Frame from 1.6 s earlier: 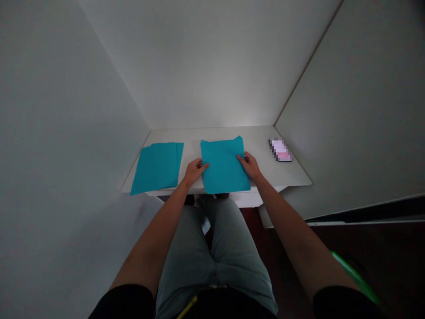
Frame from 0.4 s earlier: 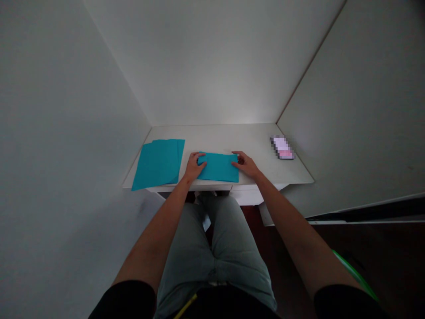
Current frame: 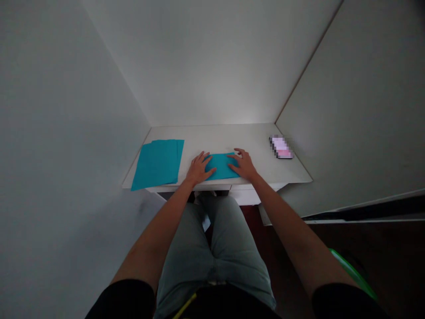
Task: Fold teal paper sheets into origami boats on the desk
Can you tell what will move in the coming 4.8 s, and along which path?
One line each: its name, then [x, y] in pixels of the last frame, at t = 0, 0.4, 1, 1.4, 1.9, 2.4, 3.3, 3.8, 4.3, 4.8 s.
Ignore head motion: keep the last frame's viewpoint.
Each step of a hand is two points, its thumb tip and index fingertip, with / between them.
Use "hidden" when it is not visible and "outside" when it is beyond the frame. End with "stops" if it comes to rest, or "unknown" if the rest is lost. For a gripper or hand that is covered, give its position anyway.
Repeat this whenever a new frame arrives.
teal paper sheet: [220, 166] [220, 166] [216, 166] [213, 167] [214, 165] [215, 164] [211, 161] [216, 164] stops
left hand: [215, 169]/[213, 157] [218, 170]/[212, 156] [208, 165]/[203, 154] [226, 165]/[224, 154] [207, 163]/[200, 153] [222, 182]/[217, 165] [205, 168]/[190, 152] [213, 162]/[207, 152] [207, 166]/[195, 151] [212, 176]/[213, 162]
right hand: [228, 164]/[227, 156] [225, 167]/[222, 158] [224, 167]/[222, 157] [226, 167]/[223, 157] [224, 167]/[222, 157] [225, 164]/[223, 156] [230, 158]/[229, 151] [226, 165]/[223, 160] [224, 164]/[232, 149] [224, 166]/[230, 150]

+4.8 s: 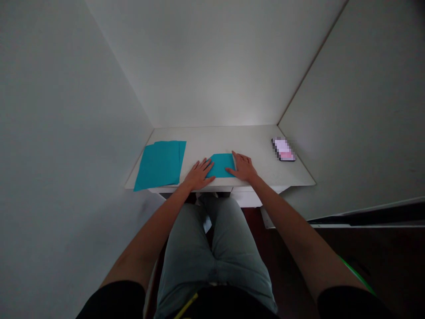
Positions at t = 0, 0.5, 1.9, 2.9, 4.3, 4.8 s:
teal paper sheet: [219, 166] [222, 170] [218, 168] [219, 170] [223, 174] [222, 170]
left hand: [214, 177]/[214, 163] [214, 178]/[218, 167] [214, 177]/[214, 171] [213, 173]/[212, 169] [204, 170]/[205, 169] [205, 169]/[203, 157]
right hand: [225, 168]/[231, 151] [224, 171]/[232, 150] [223, 180]/[221, 167] [230, 168]/[226, 165] [241, 170]/[238, 169] [236, 166]/[236, 156]

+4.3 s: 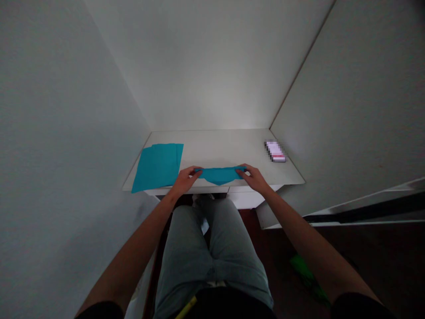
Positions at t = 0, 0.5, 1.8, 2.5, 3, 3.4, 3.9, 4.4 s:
teal paper sheet: [220, 175] [219, 171] [220, 181] [220, 180] [221, 183] [221, 185] [221, 163] [219, 162]
left hand: [201, 171]/[202, 170] [203, 170]/[201, 159] [205, 181]/[203, 169] [205, 180]/[202, 170] [205, 180]/[208, 179] [207, 191]/[209, 183] [207, 167]/[205, 167] [210, 171]/[207, 168]
right hand: [237, 170]/[234, 170] [232, 167]/[232, 158] [233, 177]/[231, 168] [233, 176]/[230, 168] [235, 179]/[227, 174] [236, 190]/[232, 183] [233, 166]/[235, 163] [232, 167]/[231, 162]

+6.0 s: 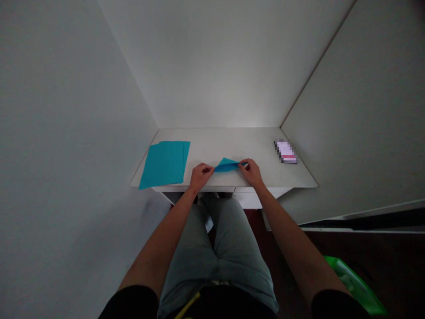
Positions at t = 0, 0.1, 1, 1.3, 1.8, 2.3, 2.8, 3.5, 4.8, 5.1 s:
teal paper sheet: [226, 166] [228, 166] [227, 166] [216, 162] [217, 164] [218, 165] [217, 164] [219, 167] [222, 167] [224, 168]
left hand: [213, 169]/[213, 170] [215, 173]/[216, 169] [215, 173]/[219, 163] [211, 166]/[208, 155] [217, 170]/[208, 153] [214, 172]/[209, 156] [215, 170]/[208, 156] [213, 166]/[213, 162] [219, 170]/[216, 169] [224, 178]/[221, 169]
right hand: [239, 164]/[239, 164] [239, 164]/[239, 163] [228, 166]/[228, 164] [224, 170]/[224, 158] [226, 170]/[223, 163] [226, 168]/[225, 163] [225, 172]/[225, 162] [227, 169]/[227, 166] [226, 165]/[226, 161] [224, 168]/[224, 163]

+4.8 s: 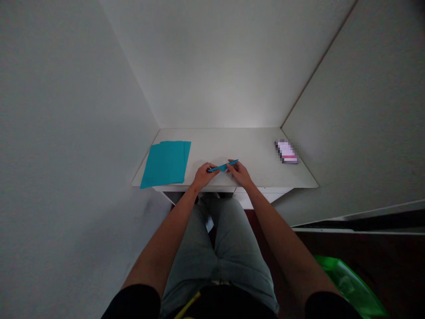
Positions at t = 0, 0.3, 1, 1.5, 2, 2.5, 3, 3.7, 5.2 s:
left hand: [220, 170]/[217, 169] [224, 178]/[222, 169] [224, 177]/[221, 165] [224, 176]/[222, 166] [221, 174]/[221, 164] [215, 169]/[219, 166] [219, 171]/[216, 162] [215, 163]/[216, 167] [211, 161]/[209, 169]
right hand: [227, 165]/[227, 161] [224, 168]/[225, 163] [222, 172]/[222, 165] [222, 172]/[223, 164] [226, 171]/[225, 164] [230, 168]/[228, 165] [226, 172]/[226, 163] [231, 163]/[232, 167] [232, 165]/[236, 156]

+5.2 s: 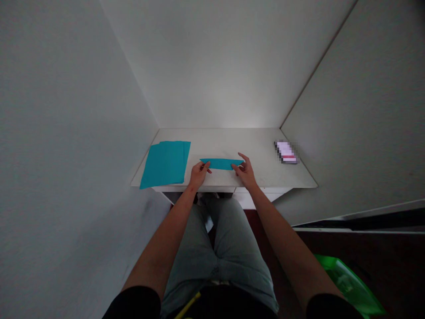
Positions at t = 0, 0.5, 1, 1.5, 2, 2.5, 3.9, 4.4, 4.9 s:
teal paper sheet: [222, 164] [216, 165] [249, 148] [255, 148] stops
teal paper sheet: [164, 165] [164, 165] [164, 165] [164, 165] [163, 165] [167, 165] [226, 166] [225, 169] [224, 173]
left hand: [210, 161]/[208, 169] [203, 157]/[205, 166] [201, 158]/[206, 161] [207, 159]/[208, 162] [176, 185]/[172, 172] [163, 168]/[163, 167] [209, 160]/[208, 163] [204, 160]/[203, 158] [207, 162]/[206, 160]
right hand: [232, 165]/[235, 156] [229, 172]/[229, 171] [256, 162]/[252, 159] [256, 161]/[260, 152] [256, 161]/[259, 156] [256, 160]/[259, 155] [240, 158]/[239, 160] [240, 162]/[239, 161] [245, 159]/[240, 160]

